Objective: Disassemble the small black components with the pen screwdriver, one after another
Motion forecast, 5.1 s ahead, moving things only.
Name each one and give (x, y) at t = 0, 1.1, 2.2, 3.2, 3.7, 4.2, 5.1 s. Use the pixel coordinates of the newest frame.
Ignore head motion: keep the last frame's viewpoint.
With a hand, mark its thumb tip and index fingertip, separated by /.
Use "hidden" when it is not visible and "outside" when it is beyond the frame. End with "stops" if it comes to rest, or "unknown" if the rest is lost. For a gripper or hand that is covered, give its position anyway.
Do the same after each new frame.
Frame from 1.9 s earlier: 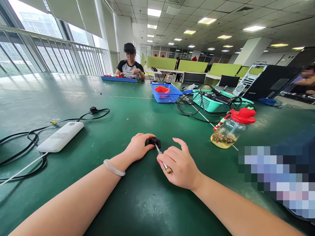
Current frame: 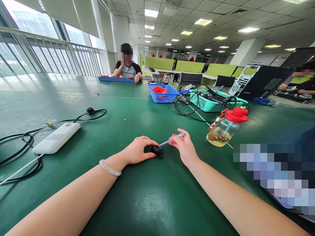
right hand: (172, 135)/(177, 131) (178, 132)/(180, 126) (179, 131)/(181, 125) (181, 129)/(183, 120) (181, 129)/(183, 121) (179, 130)/(180, 124) (177, 131)/(179, 125)

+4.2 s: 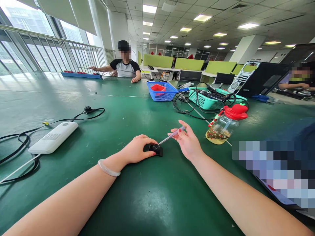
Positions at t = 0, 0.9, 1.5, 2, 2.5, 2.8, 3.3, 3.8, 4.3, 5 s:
clear pen screwdriver: (172, 136) (172, 136) (172, 139) (175, 135) (169, 143) (165, 144) (171, 136) (162, 147) (164, 142) (174, 139)
black component housing: (156, 149) (156, 149) (155, 149) (154, 145) (153, 145) (153, 144) stops
black insert with metal terminals: hidden hidden (158, 162) (159, 169) stops
left hand: (156, 153)/(159, 146) (155, 153)/(158, 145) (155, 153)/(159, 145) (153, 149)/(156, 140) (153, 150)/(156, 141) (152, 149)/(156, 140) (153, 149)/(156, 138) (153, 149)/(156, 140) (153, 147)/(156, 139) (152, 147)/(155, 138)
right hand: (178, 128)/(179, 121) (176, 128)/(178, 122) (177, 128)/(177, 124) (180, 129)/(182, 123) (169, 144)/(170, 137) (167, 145)/(163, 140) (176, 133)/(176, 127) (167, 148)/(160, 145) (165, 143)/(163, 134) (178, 138)/(179, 128)

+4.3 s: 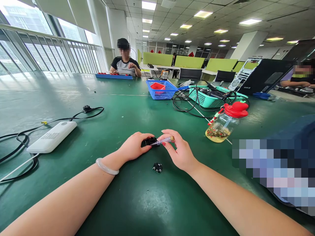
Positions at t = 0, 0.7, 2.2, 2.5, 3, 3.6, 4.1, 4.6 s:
clear pen screwdriver: (163, 141) (172, 137) (179, 132) (174, 146) (170, 152) (179, 146) (177, 146) (175, 146)
black insert with metal terminals: (157, 168) (157, 168) (157, 168) (157, 168) (157, 168) (156, 168) (143, 178) hidden
black rectangular plastic frame: hidden hidden (150, 132) (145, 138) (148, 146) hidden hidden outside
left hand: (152, 146)/(155, 137) (151, 145)/(154, 137) (145, 136)/(151, 128) (140, 138)/(149, 133) (155, 148)/(159, 141) (166, 179)/(169, 167) (147, 183)/(150, 178) (155, 184)/(161, 160)
right hand: (164, 142)/(162, 133) (177, 137)/(177, 127) (186, 130)/(188, 125) (174, 128)/(174, 129) (167, 134)/(165, 134) (175, 126)/(173, 127) (174, 128)/(173, 128) (173, 129)/(173, 129)

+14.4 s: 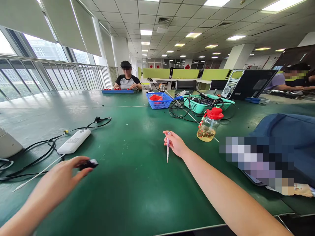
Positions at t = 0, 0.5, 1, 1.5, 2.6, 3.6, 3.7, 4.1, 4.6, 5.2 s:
clear pen screwdriver: (168, 147) (164, 143) (163, 138) (163, 139) (160, 143) (160, 145) (160, 146) (159, 147) stops
small black component: (89, 164) (149, 145) (148, 145) (148, 145) (146, 146) (144, 142) stops
left hand: (91, 167)/(88, 163) (151, 147)/(151, 139) (149, 148)/(150, 143) (147, 147)/(150, 140) (152, 150)/(151, 146) (146, 145)/(149, 137) (147, 146)/(149, 140) stops
right hand: (165, 134)/(164, 133) (169, 130)/(166, 131) (165, 133)/(165, 136) (162, 135)/(163, 139) (159, 142)/(160, 145) (158, 146)/(157, 147) (159, 146)/(158, 149) (158, 148)/(156, 150) (156, 150)/(154, 151) (156, 148)/(153, 148)

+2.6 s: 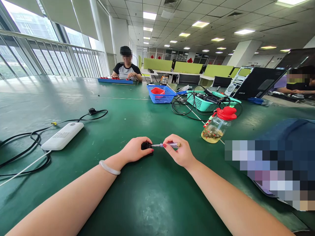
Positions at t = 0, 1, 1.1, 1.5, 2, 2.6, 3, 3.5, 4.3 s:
clear pen screwdriver: (165, 145) (164, 147) (165, 148) (164, 149) (162, 151) (162, 150) (161, 153) (160, 154) (161, 157)
left hand: (154, 151)/(152, 146) (146, 144)/(150, 135) (147, 145)/(150, 138) stops
right hand: (164, 144)/(164, 148) (163, 149)/(161, 150) (164, 149)/(162, 152) (162, 151)/(159, 153) (159, 153)/(157, 153) (159, 151)/(156, 151) (157, 156)/(155, 157) (156, 156)/(156, 158) (156, 158)/(158, 161)

